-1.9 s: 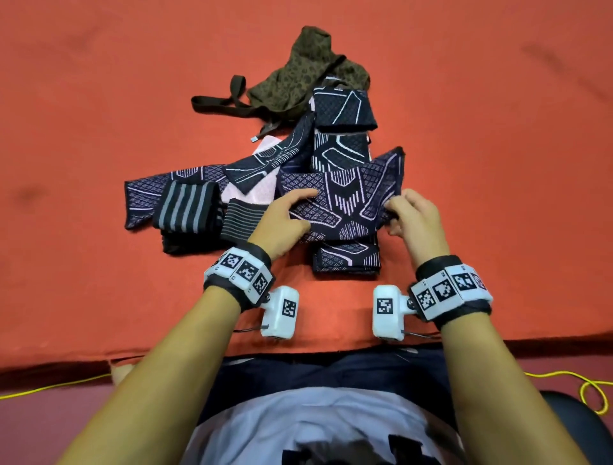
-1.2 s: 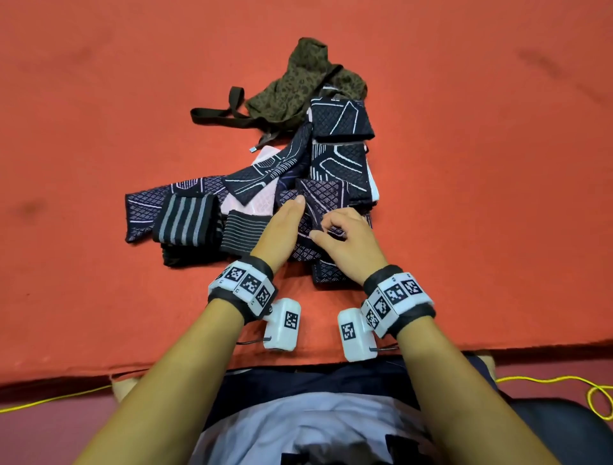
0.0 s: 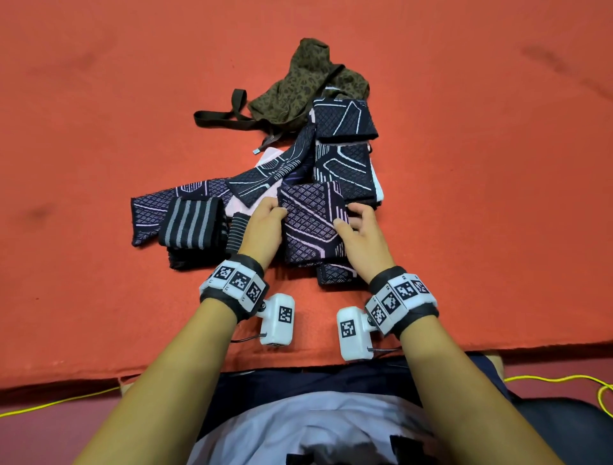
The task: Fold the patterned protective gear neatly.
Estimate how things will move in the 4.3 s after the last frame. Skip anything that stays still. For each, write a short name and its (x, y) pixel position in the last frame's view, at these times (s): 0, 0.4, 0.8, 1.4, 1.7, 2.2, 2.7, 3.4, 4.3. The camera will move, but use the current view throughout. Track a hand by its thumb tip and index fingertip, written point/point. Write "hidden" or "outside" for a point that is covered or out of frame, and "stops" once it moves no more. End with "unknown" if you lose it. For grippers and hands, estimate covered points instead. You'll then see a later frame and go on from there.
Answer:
dark purple knee sleeve with pink lines: (312, 223) (321, 230) (330, 234) (346, 241) (351, 244) (353, 242) (345, 242) (344, 242) (339, 259)
left hand: (287, 210)/(290, 212) (293, 229)/(295, 219) (294, 233)/(307, 187) (320, 203)/(320, 204) (323, 210)/(316, 206) (333, 233)/(331, 210) (334, 252)/(323, 213) (331, 250)/(323, 213) (265, 199)/(270, 191)
right hand: (335, 218)/(344, 206) (342, 206)/(332, 214) (346, 208)/(339, 207) (360, 199)/(352, 223) (374, 233)/(378, 210) (370, 238)/(373, 215) (352, 249)/(359, 215) (351, 244)/(361, 217) (281, 192)/(279, 175)

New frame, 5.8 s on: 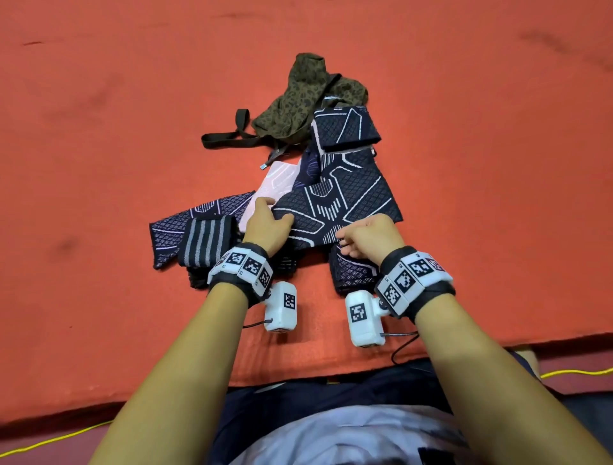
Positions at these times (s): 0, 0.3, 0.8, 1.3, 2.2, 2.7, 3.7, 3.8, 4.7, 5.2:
black knee sleeve with white lines: (332, 204) (333, 198) (354, 187) (353, 193) (359, 190) (361, 203) (363, 242) (361, 247) (355, 256) (355, 256)
pink patterned knee sleeve: (273, 185) (273, 185) (273, 185) (273, 185) (273, 185) (273, 185) (273, 185) (273, 185) (273, 185) (269, 161)
left hand: (291, 213)/(276, 201) (297, 201)/(276, 186) (318, 189)/(312, 178) (328, 208)/(318, 195) (341, 201)/(323, 175) (331, 219)/(340, 188) (358, 263)/(344, 224) (352, 256)/(343, 220) (284, 211)/(280, 198) (258, 205)/(259, 196)
right hand: (346, 235)/(338, 239) (335, 214)/(325, 203) (316, 238)/(318, 209) (371, 202)/(371, 198) (378, 198)/(378, 183) (380, 206)/(372, 176) (384, 232)/(374, 211) (373, 231)/(364, 212) (302, 215)/(306, 206) (286, 198)/(289, 183)

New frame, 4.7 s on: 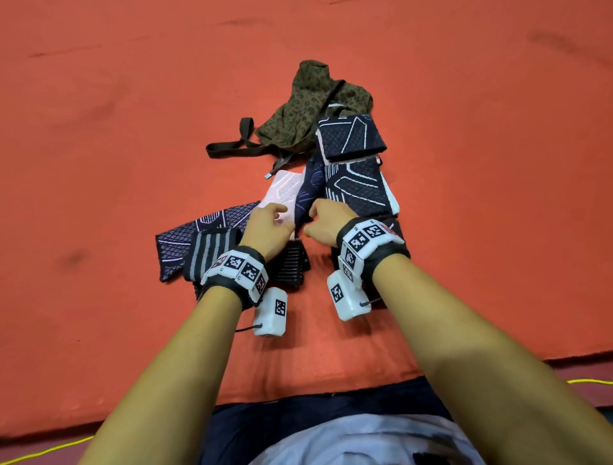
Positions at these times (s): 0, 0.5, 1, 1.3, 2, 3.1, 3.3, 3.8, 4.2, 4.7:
pink patterned knee sleeve: (283, 197) (279, 197) (283, 191) (306, 181) (333, 222) (343, 212) (337, 208) (338, 213) stops
left hand: (289, 223)/(285, 209) (263, 216)/(263, 206) (272, 208)/(277, 203) (292, 200)/(293, 195) (304, 228)/(312, 218) (312, 236)/(314, 235) (315, 234)/(314, 239) (316, 226)/(318, 240) (316, 225)/(315, 241) (317, 226)/(303, 243)
right hand: (307, 227)/(311, 217) (291, 209)/(293, 193) (296, 192)/(284, 185) (318, 190)/(309, 177) (348, 246)/(339, 246) (367, 229)/(361, 229) (364, 217)/(364, 224) (363, 218)/(363, 227) (361, 213)/(366, 229) (358, 216)/(367, 231)

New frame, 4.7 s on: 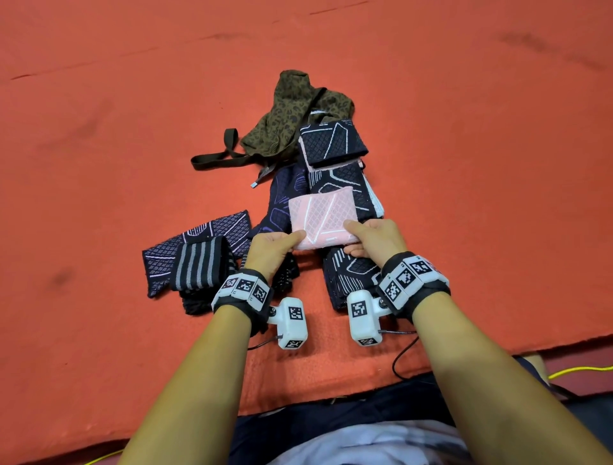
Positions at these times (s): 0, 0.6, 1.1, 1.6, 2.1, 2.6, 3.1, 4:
pink patterned knee sleeve: (324, 219) (323, 222) (331, 226) (350, 247) (358, 257) (353, 260) (347, 262) (347, 262)
navy knee sleeve with purple lines: (280, 197) (280, 197) (280, 197) (280, 197) (280, 197) (280, 197) (280, 197) (266, 198)
left hand: (305, 232)/(291, 250) (315, 232)/(312, 231) (316, 231)/(317, 223) (329, 210)/(324, 211) (340, 242)/(335, 236) (357, 281)/(347, 234) (305, 233)/(309, 222) (257, 222)/(270, 208)
right hand: (345, 220)/(354, 234) (344, 229)/(347, 233) (349, 208)/(359, 196) (373, 225)/(364, 205) (376, 240)/(372, 231) (366, 253)/(364, 229) (331, 234)/(337, 230) (283, 209)/(281, 201)

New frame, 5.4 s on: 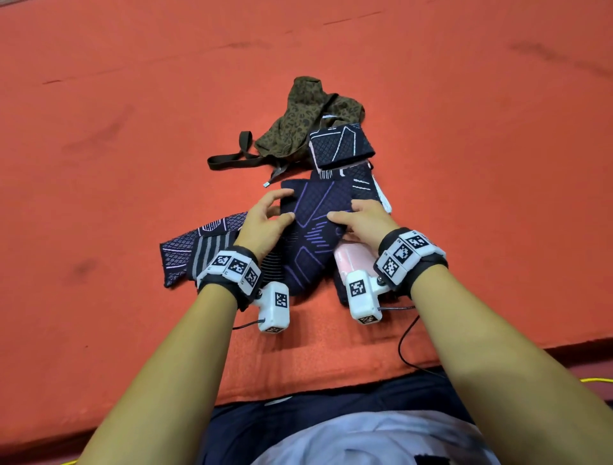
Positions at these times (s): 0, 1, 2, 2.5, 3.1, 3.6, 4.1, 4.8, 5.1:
navy knee sleeve with purple lines: (311, 228) (313, 228) (320, 211) (318, 225) (321, 232) (315, 228) (322, 224) (375, 254) (375, 251)
left hand: (292, 218)/(296, 197) (289, 217)/(286, 210) (283, 192)/(269, 189) (288, 213)/(288, 199) (295, 225)/(288, 222) (294, 224)/(290, 233) (298, 228)/(289, 214) (337, 250)/(343, 242) (345, 247)/(348, 237)
right hand: (329, 218)/(330, 216) (342, 217)/(339, 196) (344, 177)/(348, 181) (328, 219)/(345, 224) (335, 221)/(351, 231) (333, 227)/(353, 228) (347, 226)/(357, 218) (398, 233)/(386, 220) (397, 234)/(393, 228)

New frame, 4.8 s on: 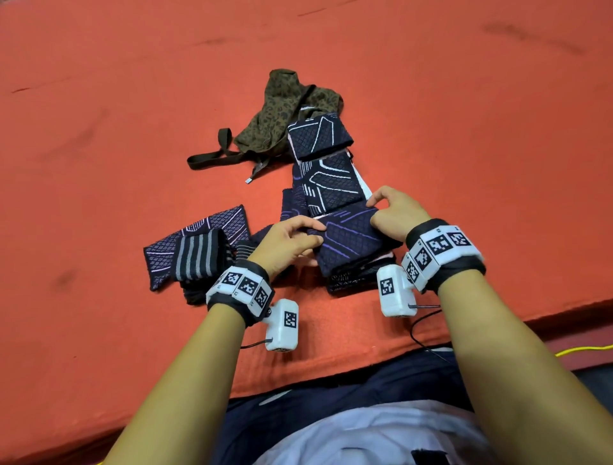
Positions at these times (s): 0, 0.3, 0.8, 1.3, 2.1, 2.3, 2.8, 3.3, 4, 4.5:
navy knee sleeve with purple lines: (351, 238) (352, 235) (351, 234) (320, 241) stops
navy knee sleeve with purple lines: (292, 204) (292, 204) (292, 204) (285, 217) (278, 212) (281, 220) (282, 214) (277, 210) (280, 206) (283, 209)
left hand: (320, 239)/(326, 231) (329, 236)/(331, 226) (347, 247)/(339, 221) (271, 250)/(277, 233) (267, 210)/(271, 206) (270, 222)/(267, 208) (265, 230)/(273, 206) (254, 213)/(253, 187) (259, 204)/(257, 189) (260, 206)/(257, 193)
right hand: (379, 218)/(367, 207) (379, 219)/(375, 214) (358, 226)/(357, 218) (296, 224)/(299, 222) (285, 208)/(282, 212) (297, 233)/(286, 207) (294, 215)/(296, 195) (302, 219)/(309, 213) (312, 192)/(318, 166) (314, 195)/(307, 179)

